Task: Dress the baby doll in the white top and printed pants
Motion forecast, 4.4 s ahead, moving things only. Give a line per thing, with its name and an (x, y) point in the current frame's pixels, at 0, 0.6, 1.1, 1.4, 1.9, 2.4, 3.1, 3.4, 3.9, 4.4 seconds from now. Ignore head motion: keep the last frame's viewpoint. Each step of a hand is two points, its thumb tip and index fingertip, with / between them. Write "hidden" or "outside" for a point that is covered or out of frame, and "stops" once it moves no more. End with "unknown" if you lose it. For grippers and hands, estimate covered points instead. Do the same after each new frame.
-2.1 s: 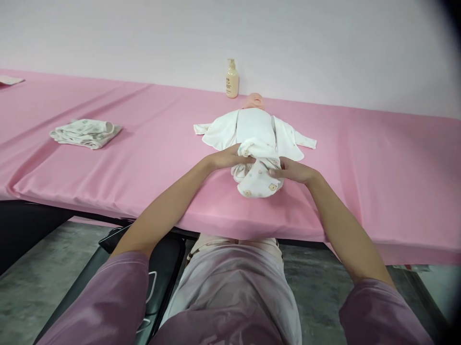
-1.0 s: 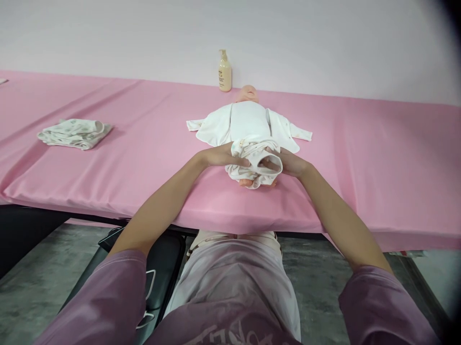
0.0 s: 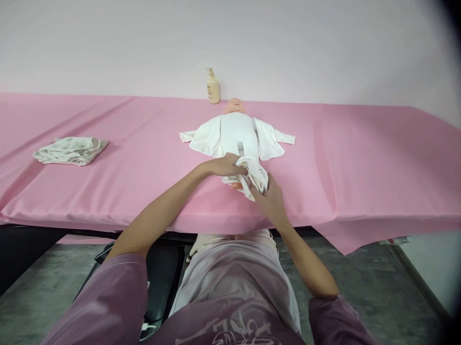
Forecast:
printed white baby pants: (251, 175) (258, 180) (254, 176) (253, 175) (251, 174) (254, 172) (252, 168) (250, 169) stops
left hand: (245, 173)/(242, 176) (252, 181)/(244, 179) (252, 176)/(247, 174) (248, 172)/(249, 168) (245, 173)/(249, 168) (249, 173)/(245, 171) (248, 159)/(235, 160) (234, 161)/(228, 163) (227, 159)/(227, 164) (235, 167)/(230, 168)
right hand: (248, 183)/(255, 181) (266, 181)/(271, 179) (258, 174)/(253, 168) (259, 171)/(252, 169) (254, 181)/(255, 164) (266, 172)/(262, 161) (265, 147)/(257, 155) (263, 149)/(265, 156) (250, 145)/(248, 150) unknown

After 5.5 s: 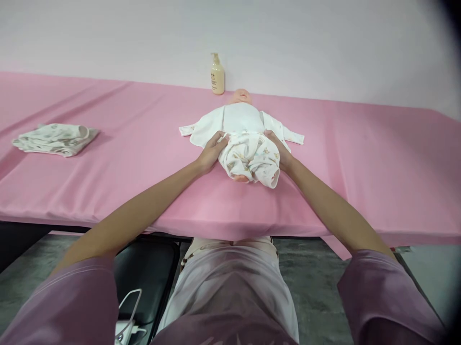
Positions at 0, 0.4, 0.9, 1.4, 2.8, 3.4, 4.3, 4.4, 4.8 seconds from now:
printed white baby pants: (250, 157) (245, 152) (244, 147) (242, 153) (241, 153) (239, 146) stops
baby doll: (242, 123) (240, 121) (237, 114) stops
left hand: (232, 133)/(228, 141) (227, 121)/(219, 130) (225, 112)/(221, 124) (231, 114)/(224, 122) unknown
right hand: (259, 126)/(262, 139) (258, 130)/(265, 132) (257, 116)/(263, 123) (249, 117)/(256, 122) (248, 110)/(256, 121) (246, 103)/(252, 106) unknown

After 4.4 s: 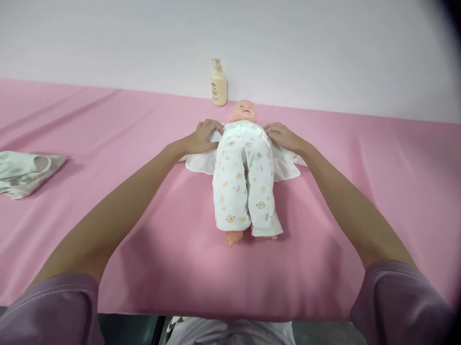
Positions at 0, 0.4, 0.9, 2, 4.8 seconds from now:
left hand: (224, 147)/(223, 136) (227, 154)/(224, 138) (225, 157)/(225, 147) (224, 148)/(227, 140) unknown
right hand: (266, 136)/(265, 140) (265, 156)/(260, 150) (264, 155)/(262, 153) (261, 154)/(259, 142) (251, 144)/(255, 156)

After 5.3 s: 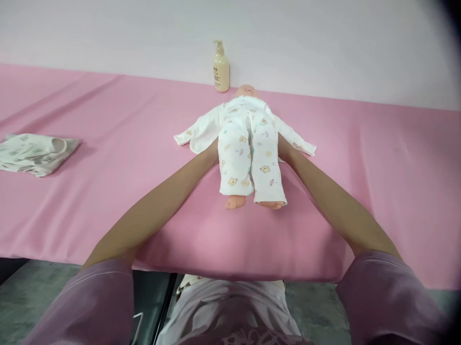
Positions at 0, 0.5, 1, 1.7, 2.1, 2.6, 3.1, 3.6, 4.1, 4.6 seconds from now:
printed white baby pants: (250, 157) (250, 159) (249, 160) (251, 157) (251, 157) (251, 160) (252, 157) (250, 155) (253, 161) (253, 173)

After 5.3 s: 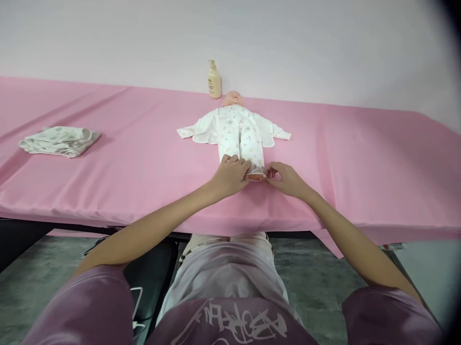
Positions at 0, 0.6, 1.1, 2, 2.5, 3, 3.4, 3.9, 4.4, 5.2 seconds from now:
left hand: (245, 176)/(245, 175) (246, 177)/(245, 174) (224, 166)/(224, 162) (215, 149)/(214, 152) (197, 141)/(188, 143) (197, 143)/(190, 143) (205, 121)/(200, 113) (224, 124)/(225, 114) (229, 134)/(236, 127) (218, 143)/(219, 137)
right hand: (264, 177)/(268, 177) (267, 179)/(270, 179) (273, 162)/(276, 165) (264, 143)/(261, 145) (272, 141)/(272, 138) (269, 145)/(278, 150) (268, 112)/(277, 112) (242, 120)/(246, 122) (206, 119)/(216, 113) (236, 112)/(237, 107)

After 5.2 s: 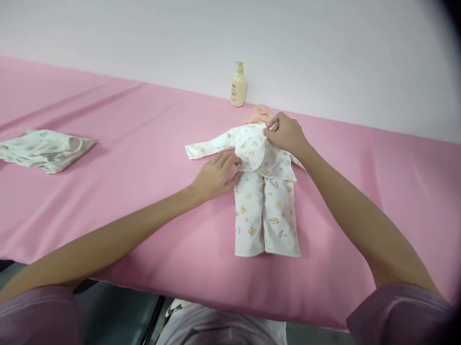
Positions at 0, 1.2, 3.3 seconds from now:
white long-sleeved baby top: (259, 150) (272, 151) (259, 158)
left hand: (237, 174)/(240, 167) (272, 147)/(272, 142) (252, 125)/(244, 127)
right hand: (265, 134)/(268, 127) (326, 146)/(327, 157) (278, 134)/(284, 135)

